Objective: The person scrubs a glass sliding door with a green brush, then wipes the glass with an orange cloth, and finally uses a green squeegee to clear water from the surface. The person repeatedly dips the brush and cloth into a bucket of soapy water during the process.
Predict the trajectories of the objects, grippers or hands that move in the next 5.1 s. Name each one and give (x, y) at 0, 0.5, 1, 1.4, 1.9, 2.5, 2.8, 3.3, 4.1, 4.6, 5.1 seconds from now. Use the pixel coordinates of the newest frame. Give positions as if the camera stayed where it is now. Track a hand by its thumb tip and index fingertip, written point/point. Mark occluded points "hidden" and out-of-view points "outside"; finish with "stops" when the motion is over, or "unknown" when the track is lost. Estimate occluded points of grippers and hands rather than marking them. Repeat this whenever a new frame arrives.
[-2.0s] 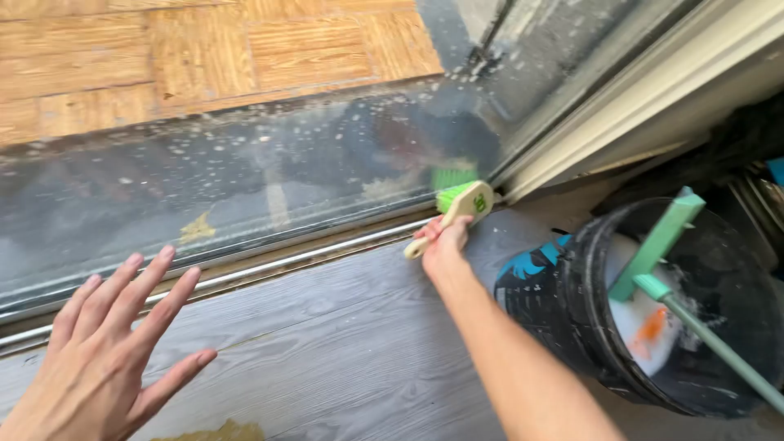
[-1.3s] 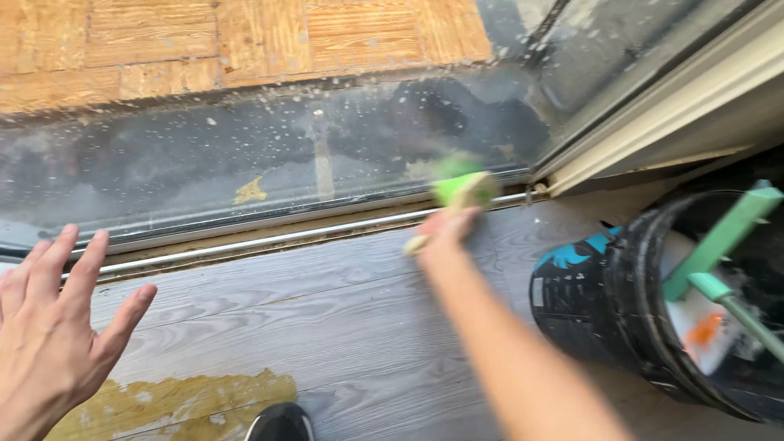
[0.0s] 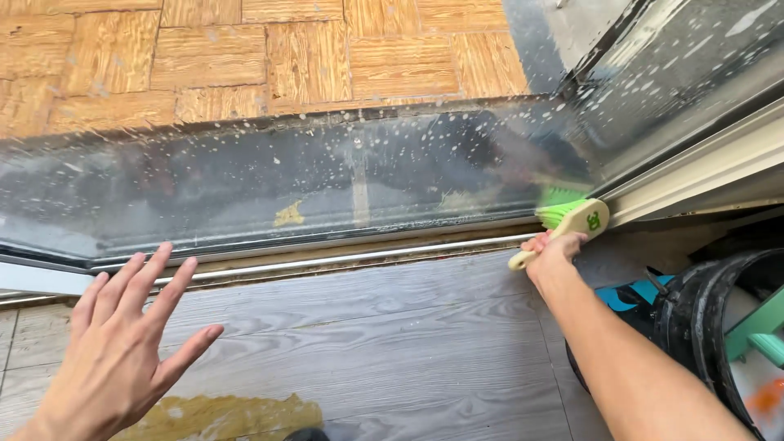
green-bristled scrub brush: (571, 220) (535, 219) (576, 218) (486, 228) (368, 252) (560, 222) (591, 211) (773, 120) (723, 148) outside hidden
left hand: (216, 338)/(187, 259) (224, 336)/(198, 263) (228, 346)/(206, 271) (225, 353)/(204, 273) (198, 363)/(161, 293) (218, 359)/(198, 280) (268, 347)/(256, 272) (304, 338)/(294, 257) (348, 335)/(340, 252) (319, 331)/(310, 219) (331, 273)/(306, 125)
right hand: (590, 235)/(557, 234) (552, 234)/(515, 233) (612, 215)/(570, 212) (501, 214)/(466, 224) (378, 241)/(351, 243) (570, 203)/(547, 214) (616, 204)/(582, 203) (783, 120)/(734, 119) (719, 157)/(650, 183) outside unknown

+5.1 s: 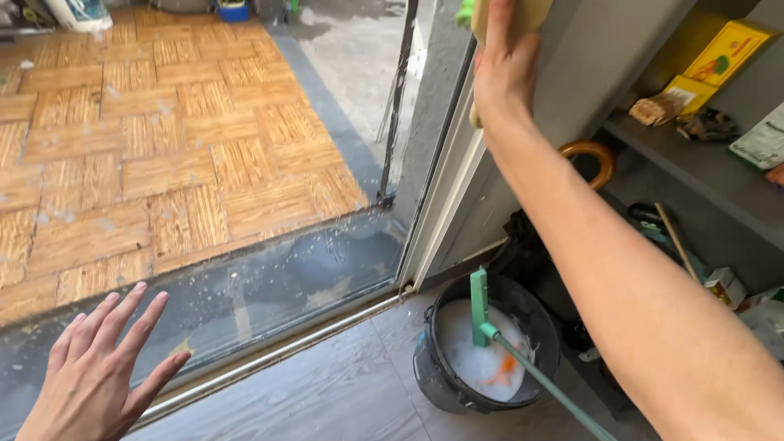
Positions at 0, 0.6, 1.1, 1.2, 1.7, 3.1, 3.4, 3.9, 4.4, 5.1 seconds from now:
green-bristled scrub brush: (496, 18) (433, 210) (484, 32) outside (461, 112) (317, 252) (238, 207) (325, 251) (170, 347) (71, 293)
left hand: (183, 366)/(156, 297) (168, 375)/(139, 303) (125, 344)/(73, 266) (115, 332)/(61, 254) (110, 347)/(57, 271) outside outside outside outside outside
right hand: (503, 4)/(498, 36) (430, 216)/(430, 242) (481, 37)/(484, 76) outside/(504, 9) (463, 116)/(451, 157) (346, 268)/(334, 264) (235, 242)/(233, 232) (336, 267)/(345, 257) (182, 364)/(192, 332) (98, 324)/(98, 305)

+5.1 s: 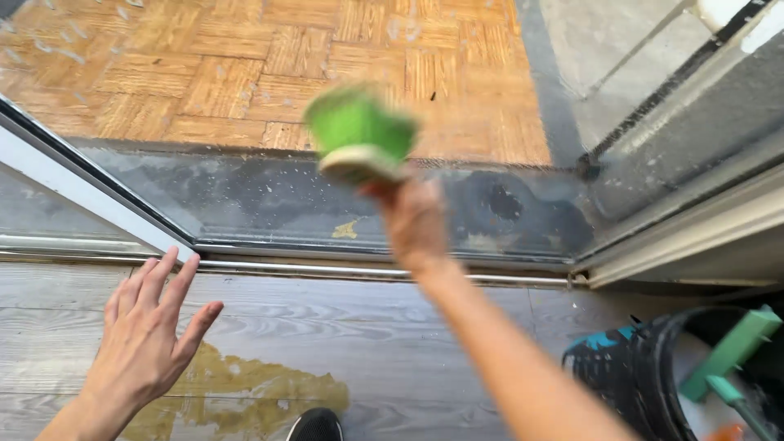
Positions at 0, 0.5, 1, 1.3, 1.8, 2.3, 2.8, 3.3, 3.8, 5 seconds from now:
green-bristled scrub brush: (361, 145) (479, 256) (732, 324) outside (662, 378) (717, 402) (750, 409) (711, 401) (725, 407) (739, 405)
left hand: (216, 311)/(192, 259) (224, 326)/(202, 273) (289, 327)/(276, 263) (421, 311)/(419, 235) (525, 327)/(533, 251) (506, 323)/(508, 252) (508, 329)/(509, 256) (505, 335)/(508, 261) (511, 341)/(516, 267) (502, 329)/(502, 259)
right hand: (369, 183)/(375, 165) (483, 277)/(494, 280) (761, 354)/(734, 364) outside (646, 383)/(675, 428) (723, 412)/outside (759, 416)/outside (733, 389)/(719, 430) (750, 395)/outside (734, 439)/outside

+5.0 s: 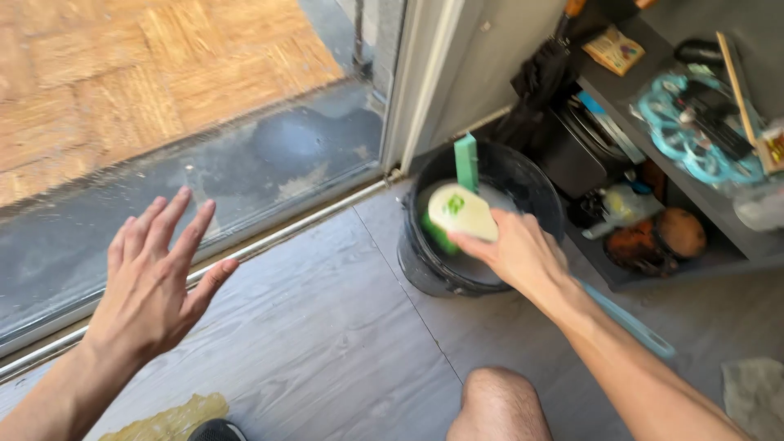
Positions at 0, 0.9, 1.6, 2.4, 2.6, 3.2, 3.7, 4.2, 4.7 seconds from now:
green-bristled scrub brush: (458, 214) (19, 177) (30, 154) outside outside (186, 178) outside (186, 237) (67, 300)
left hand: (231, 267)/(206, 202) (27, 379)/outside outside outside outside outside outside outside outside
right hand: (457, 242)/(484, 234) (94, 175)/(44, 158) (94, 160)/(105, 147) (11, 132)/(13, 114) outside (227, 196)/(235, 188) outside (226, 238)/(226, 236) (108, 300)/(118, 291)

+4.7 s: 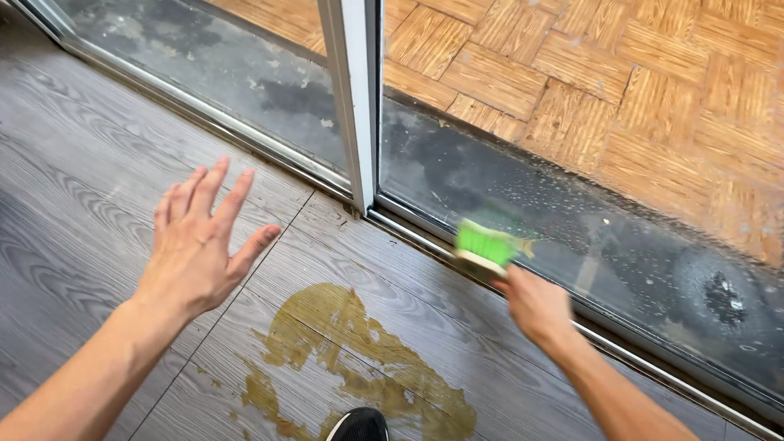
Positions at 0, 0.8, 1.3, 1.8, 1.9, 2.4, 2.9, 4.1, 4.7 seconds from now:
green-bristled scrub brush: (484, 254) (394, 157) outside hidden hidden hidden hidden outside outside
left hand: (275, 227)/(249, 167) (272, 241)/(237, 178) (303, 220)/(248, 116) (353, 144)/outside (386, 145)/outside (689, 245)/(675, 95) (744, 267)/(740, 121) (306, 188)/(276, 64) (618, 239)/(622, 83)
right hand: (504, 284)/(513, 285) (415, 182)/(443, 184) outside unknown

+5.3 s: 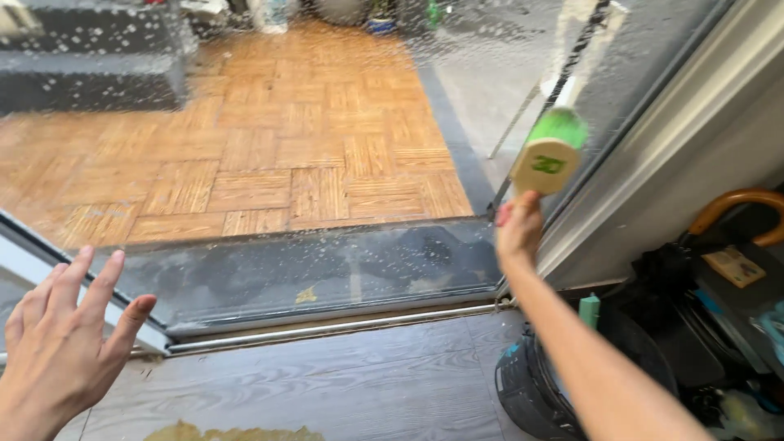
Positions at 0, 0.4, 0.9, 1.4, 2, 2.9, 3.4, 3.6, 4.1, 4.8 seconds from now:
green-bristled scrub brush: (548, 157) (291, 198) (126, 287) (211, 266) (483, 220) (401, 281) (500, 219) (377, 238) (446, 241) (367, 292)
left hand: (151, 306)/(116, 258) (97, 324)/(58, 282) (13, 382)/outside (117, 353)/(74, 302) (252, 319)/(224, 266) (234, 334)/(212, 276) (234, 344)/(213, 282) (226, 347)/(201, 287) (203, 357)/(178, 296) (193, 354)/(166, 296)
right hand: (539, 190)/(509, 196) (295, 238)/(297, 229) (146, 309)/(178, 313) (240, 285)/(249, 296) (496, 250)/(484, 249) (400, 302)/(372, 307) (491, 239)/(465, 249) (388, 267)/(380, 252) (458, 263)/(455, 261) (391, 304)/(406, 302)

